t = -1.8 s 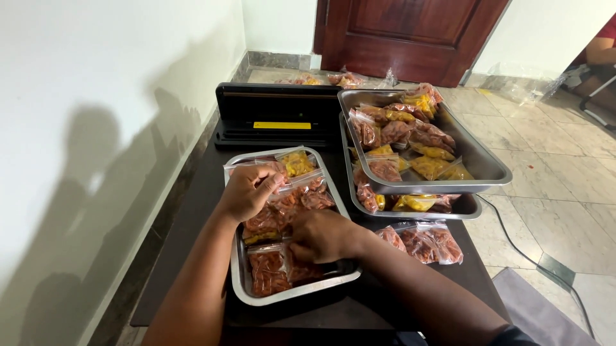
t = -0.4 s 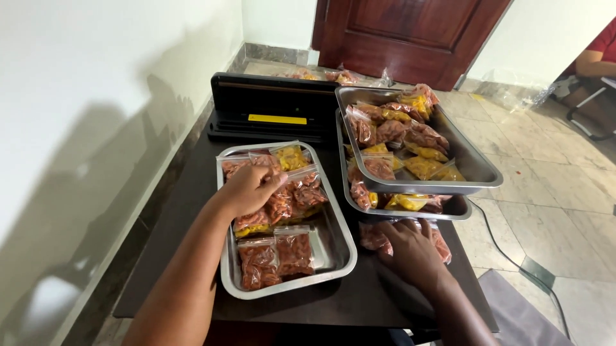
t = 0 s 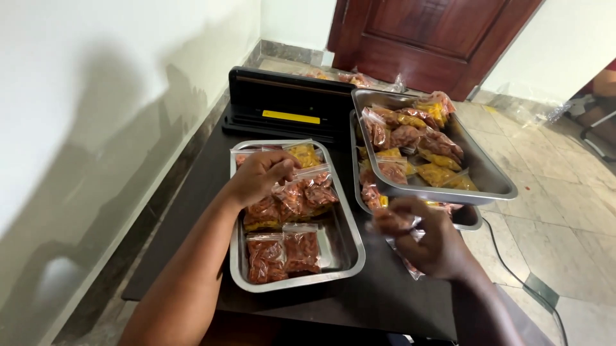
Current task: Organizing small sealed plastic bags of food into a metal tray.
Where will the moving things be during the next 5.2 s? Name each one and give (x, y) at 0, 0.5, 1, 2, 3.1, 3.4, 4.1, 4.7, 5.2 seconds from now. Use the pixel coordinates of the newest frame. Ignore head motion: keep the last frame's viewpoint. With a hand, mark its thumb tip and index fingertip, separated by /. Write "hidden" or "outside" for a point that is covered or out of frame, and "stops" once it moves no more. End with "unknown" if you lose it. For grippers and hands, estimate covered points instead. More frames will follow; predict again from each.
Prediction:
small zip bag of reddish-brown food: (393, 224) (299, 180) (313, 185) (312, 179) (309, 177) (312, 191) (332, 244) (334, 251) (336, 252)
left hand: (293, 162)/(301, 169) (289, 174)/(296, 151) (297, 202)/(306, 178) (299, 193)/(311, 157) (293, 193)/(310, 161) (292, 204)/(317, 171) (294, 184)/(299, 168) (295, 191)/(294, 179) (294, 189)/(294, 181)
right hand: (396, 239)/(381, 209) (304, 196)/(310, 161) (304, 186)/(311, 170) (308, 192)/(307, 182) (306, 193)/(313, 167) (305, 201)/(313, 166) (326, 224)/(327, 217) (322, 254)/(337, 247) (315, 230)/(326, 221)

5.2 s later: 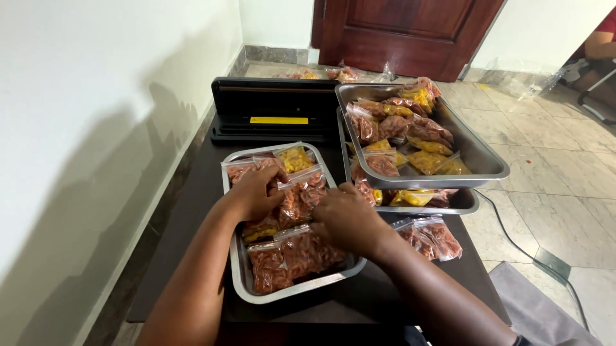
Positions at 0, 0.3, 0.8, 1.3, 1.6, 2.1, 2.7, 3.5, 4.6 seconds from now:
left hand: (283, 195)/(283, 187) (286, 198)/(281, 192) (288, 198)/(284, 193) (294, 180)/(294, 188) (308, 220)/(303, 193) (312, 219)/(306, 164) (301, 205)/(302, 174) (288, 186)/(291, 179) (239, 188)/(222, 200)
right hand: (309, 233)/(321, 222) (284, 248)/(292, 238) (285, 264)/(291, 258) (312, 222)/(289, 198) (358, 162)/(296, 169) (362, 164)/(296, 172) (340, 180)/(278, 194) (307, 218)/(278, 215) (304, 217)/(292, 225)

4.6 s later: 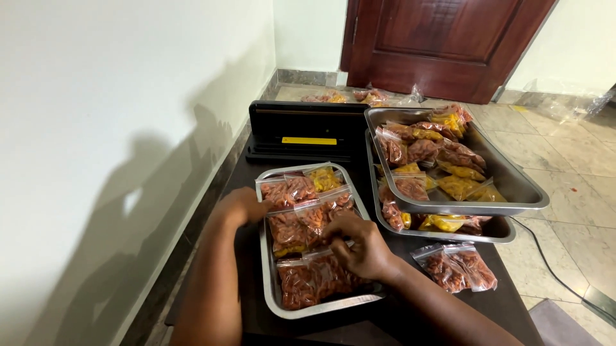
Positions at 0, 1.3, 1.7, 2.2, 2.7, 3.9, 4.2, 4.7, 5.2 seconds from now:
left hand: (273, 204)/(256, 215) (305, 193)/(305, 193) stops
right hand: (335, 236)/(323, 243) (315, 261)/(319, 252) (317, 261)/(317, 251) stops

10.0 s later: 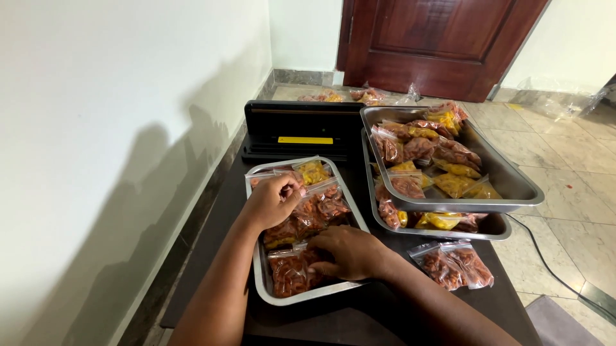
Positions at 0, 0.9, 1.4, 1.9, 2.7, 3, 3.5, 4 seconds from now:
small zip bag of reddish-brown food: (315, 267) (317, 263) (320, 262) (314, 223) (310, 213) (278, 178) (266, 178) (268, 181)
left hand: (299, 195)/(297, 193) (299, 194)/(297, 193) (301, 195)/(298, 194) (320, 229)/(320, 222) (311, 213)/(316, 205) (281, 185)/(279, 162) (264, 175)/(248, 151) (264, 173)/(265, 167)
right hand: (308, 270)/(309, 248) (316, 273)/(310, 247) (316, 269)/(308, 243) (316, 243)/(331, 221) (334, 213)/(328, 207) (315, 240)/(309, 235) (313, 266)/(311, 251) (327, 262)/(318, 253)

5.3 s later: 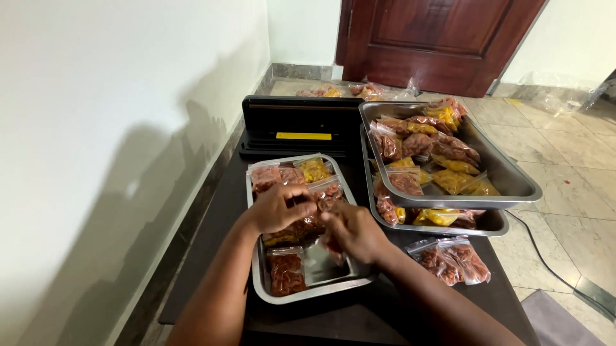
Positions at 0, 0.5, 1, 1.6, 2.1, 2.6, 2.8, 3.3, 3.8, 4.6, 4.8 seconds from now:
small zip bag of reddish-brown food: (332, 235) (317, 211) (313, 207) (311, 213) (282, 169) (285, 175) (286, 176) (288, 173) (289, 173) (294, 175) (294, 175)
left hand: (314, 209)/(313, 213) (313, 218)/(319, 206) (300, 214)/(307, 206) (313, 201)/(312, 208) (279, 173)/(272, 164) (275, 191)/(279, 185) (275, 183)/(274, 182) (292, 187)/(290, 180) (290, 196)/(286, 194) (299, 196)/(303, 163) (295, 194)/(302, 170)
right hand: (315, 221)/(327, 232) (320, 225)/(329, 202) (322, 220)/(341, 174) (318, 237)/(319, 190) (320, 230)/(317, 204) (317, 240)/(309, 224) (312, 253)/(305, 239) (313, 260)/(315, 249) stops

